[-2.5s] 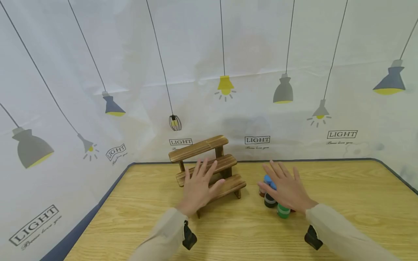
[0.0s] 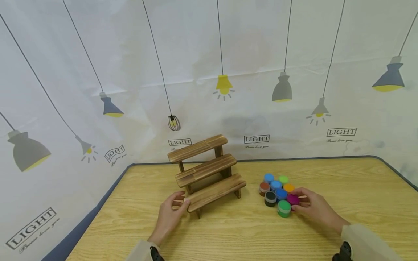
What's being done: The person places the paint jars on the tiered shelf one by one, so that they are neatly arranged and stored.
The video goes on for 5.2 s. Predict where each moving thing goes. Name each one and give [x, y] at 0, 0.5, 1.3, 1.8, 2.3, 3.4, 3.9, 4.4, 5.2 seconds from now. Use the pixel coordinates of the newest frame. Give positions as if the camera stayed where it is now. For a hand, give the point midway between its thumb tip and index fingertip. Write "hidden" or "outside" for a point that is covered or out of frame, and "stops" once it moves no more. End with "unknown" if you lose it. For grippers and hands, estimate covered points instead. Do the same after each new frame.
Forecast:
magenta paint jar: [293, 202] [292, 201] [293, 200] [291, 188] [259, 173] [182, 152] [179, 151] stops
right hand: [286, 197] [286, 197] [287, 196] [286, 183] [252, 169] [181, 150] stops

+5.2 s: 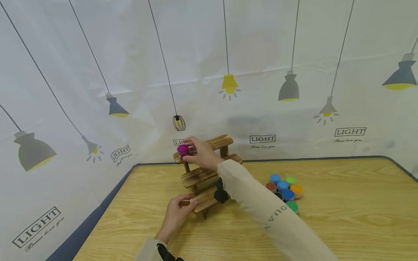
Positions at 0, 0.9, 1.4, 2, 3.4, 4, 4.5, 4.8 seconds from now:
green paint jar: [293, 208] [293, 208] [293, 208] [293, 208] [301, 208] [302, 208] [298, 200] [285, 197]
right hand: [185, 149] [210, 151] [242, 167] [279, 189] [293, 199] [294, 201] [290, 193] [280, 191]

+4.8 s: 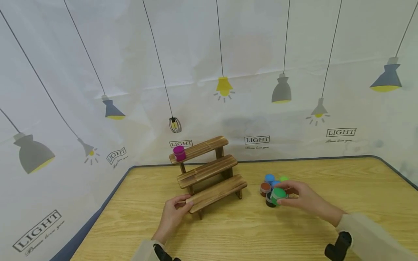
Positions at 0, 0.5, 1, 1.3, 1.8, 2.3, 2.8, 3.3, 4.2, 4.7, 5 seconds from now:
green paint jar: [278, 196] [249, 193] [221, 182] [208, 169] [200, 149] stops
right hand: [273, 190] [245, 188] [218, 178] [206, 165] [199, 146] [198, 143] [198, 144] [199, 143] [221, 143] [245, 156] [261, 162]

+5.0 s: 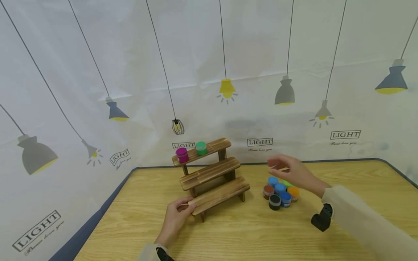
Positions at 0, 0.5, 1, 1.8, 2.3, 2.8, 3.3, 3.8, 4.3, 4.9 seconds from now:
orange paint jar: [293, 194] [293, 194] [293, 193] [297, 194] [299, 194] [301, 193] [300, 181] [281, 173] [261, 167] [233, 153]
right hand: [265, 164] [284, 177] [289, 186] [290, 188] [291, 189] [292, 189] [291, 177] [274, 170] [256, 164] [230, 151]

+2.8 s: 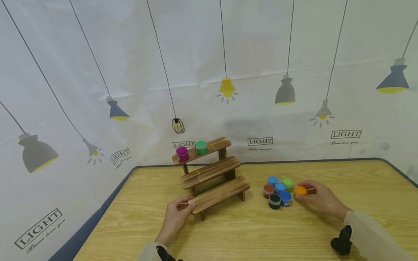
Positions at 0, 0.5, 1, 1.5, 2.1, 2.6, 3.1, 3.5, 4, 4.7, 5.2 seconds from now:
orange paint jar: [300, 192] [299, 181] [281, 173] [261, 166] [233, 152] [223, 143] [220, 141] stops
right hand: [292, 188] [291, 176] [274, 169] [256, 163] [230, 150] [221, 140] [218, 139] [217, 139] [217, 139] [226, 136] [242, 153]

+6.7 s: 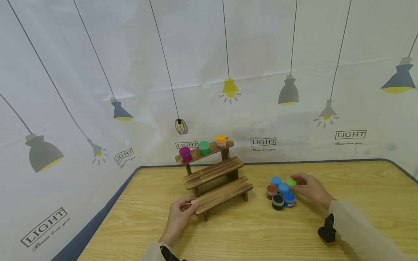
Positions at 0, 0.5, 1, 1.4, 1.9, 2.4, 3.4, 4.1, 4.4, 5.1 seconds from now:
lime green paint jar: [291, 185] [291, 185] [296, 190] [297, 191] [299, 190] [300, 182] [263, 178] [225, 182] [213, 179] [198, 175]
right hand: [286, 179] [285, 180] [290, 186] [291, 188] [292, 186] [293, 179] [258, 174] [224, 179] [212, 176] [197, 171]

